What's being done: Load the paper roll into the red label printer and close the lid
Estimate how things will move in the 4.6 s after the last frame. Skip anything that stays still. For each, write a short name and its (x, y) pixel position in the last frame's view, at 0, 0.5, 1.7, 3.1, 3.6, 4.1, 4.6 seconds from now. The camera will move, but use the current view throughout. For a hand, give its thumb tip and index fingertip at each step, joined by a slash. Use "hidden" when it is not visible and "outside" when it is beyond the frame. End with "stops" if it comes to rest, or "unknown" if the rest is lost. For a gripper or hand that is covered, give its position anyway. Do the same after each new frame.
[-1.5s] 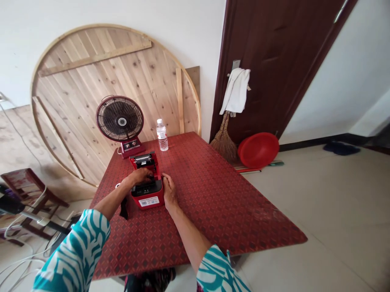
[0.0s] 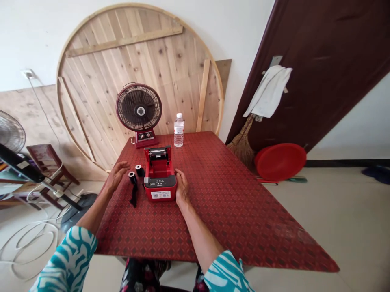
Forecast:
black paper roll with white core: (133, 178) (130, 175) (160, 172) hidden hidden hidden hidden
left hand: (129, 169)/(129, 164) (134, 176)/(132, 170) (158, 168)/(160, 167) (128, 170)/(130, 165) (136, 172)/(134, 169) (147, 179)/(146, 176) (148, 179)/(149, 172)

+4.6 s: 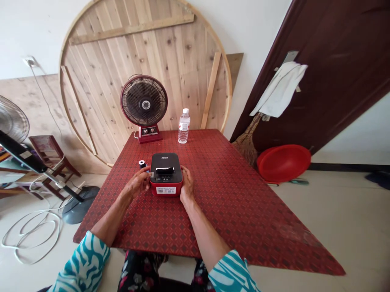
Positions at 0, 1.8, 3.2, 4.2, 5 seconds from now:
black paper roll with white core: (143, 165) (143, 165) (143, 165) (154, 160) (163, 169)
black paper roll with white core: hidden (160, 170) (133, 176) stops
left hand: (152, 174)/(153, 168) (162, 166)/(166, 165) (137, 177)/(136, 172) (153, 163)/(155, 156) (169, 171)/(172, 169)

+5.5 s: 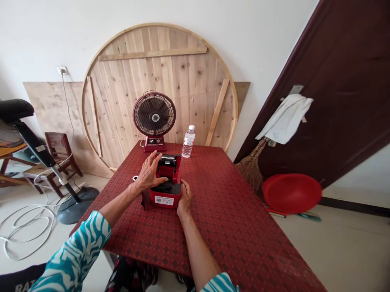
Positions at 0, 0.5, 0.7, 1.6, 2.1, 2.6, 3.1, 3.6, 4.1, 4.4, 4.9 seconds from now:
left hand: (167, 180)/(163, 156) (165, 181)/(162, 155) (165, 182)/(163, 157) (153, 181)/(160, 182) (149, 179)/(156, 176) (153, 180)/(153, 177) (156, 181)/(153, 178) stops
right hand: (183, 185)/(180, 180) (183, 185)/(180, 180) (183, 185)/(180, 180) (183, 185)/(180, 180) (183, 185)/(180, 181) (183, 185)/(180, 180) (182, 186)/(180, 180) (207, 174)/(209, 171) (184, 184)/(184, 179) stops

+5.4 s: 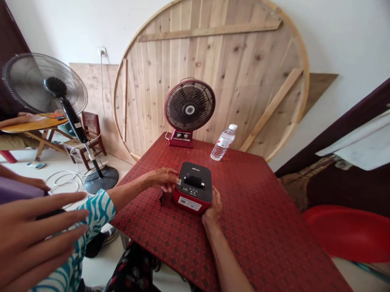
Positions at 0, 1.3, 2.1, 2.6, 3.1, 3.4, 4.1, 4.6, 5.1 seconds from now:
left hand: (182, 182)/(180, 176) (178, 173)/(173, 174) (150, 163)/(151, 161) (157, 167)/(160, 171) (179, 166)/(179, 167) (194, 171)/(191, 172) (184, 170)/(189, 176) (175, 167)/(179, 171) (191, 177)/(198, 180)
right hand: (212, 190)/(208, 185) (211, 190)/(207, 184) (209, 191)/(210, 186) (209, 191)/(209, 186) (210, 191)/(207, 185) (210, 190)/(206, 183) (209, 190)/(206, 183) (221, 184)/(219, 178) (213, 188)/(210, 182)

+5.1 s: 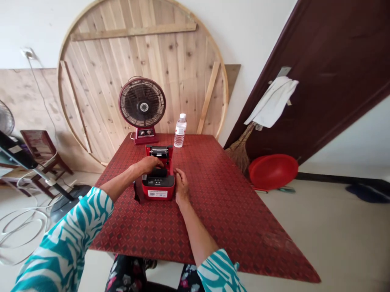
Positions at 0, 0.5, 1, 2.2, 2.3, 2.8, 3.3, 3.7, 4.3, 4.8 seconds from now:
black paper roll with white core: (159, 172) (158, 171) (151, 157) (135, 166) stops
black paper roll with white core: (127, 176) (127, 176) (127, 176) (126, 171) (136, 163) (156, 170) (158, 172) hidden hidden hidden
left hand: (158, 171)/(164, 171) (158, 173)/(162, 170) (149, 160)/(150, 152) (131, 172)/(130, 165) (137, 169)/(136, 160) (155, 171)/(162, 171) (165, 174)/(167, 174) (144, 168)/(146, 160) (142, 176)/(149, 171) (143, 176)/(147, 173)
right hand: (177, 173)/(175, 169) (177, 173)/(174, 168) (176, 173)/(174, 169) (176, 173)/(172, 169) (176, 173)/(172, 168) (175, 172)/(172, 167) (177, 154)/(175, 150) (178, 163)/(169, 163) (178, 173)/(169, 168) (178, 174)/(173, 168)

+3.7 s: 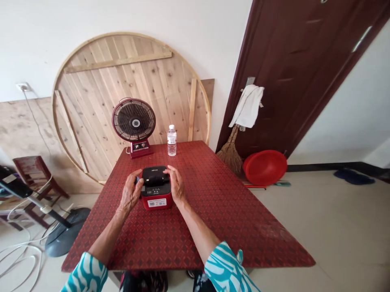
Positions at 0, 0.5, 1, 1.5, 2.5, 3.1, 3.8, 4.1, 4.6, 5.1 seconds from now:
black paper roll with white core: hidden hidden hidden hidden (156, 184) (156, 184) (155, 184) (155, 184) (157, 178) (124, 164)
left hand: (141, 180)/(142, 173) (140, 188)/(146, 183) (141, 188)/(145, 185) (143, 186)/(145, 183) (143, 190)/(145, 182) (138, 187)/(141, 183) (156, 181)/(161, 182) (158, 186)/(160, 184) (156, 182)/(163, 175) (127, 166)/(124, 161)
right hand: (172, 172)/(164, 172) (174, 180)/(165, 178) (174, 183)/(169, 178) (175, 183)/(169, 178) unknown

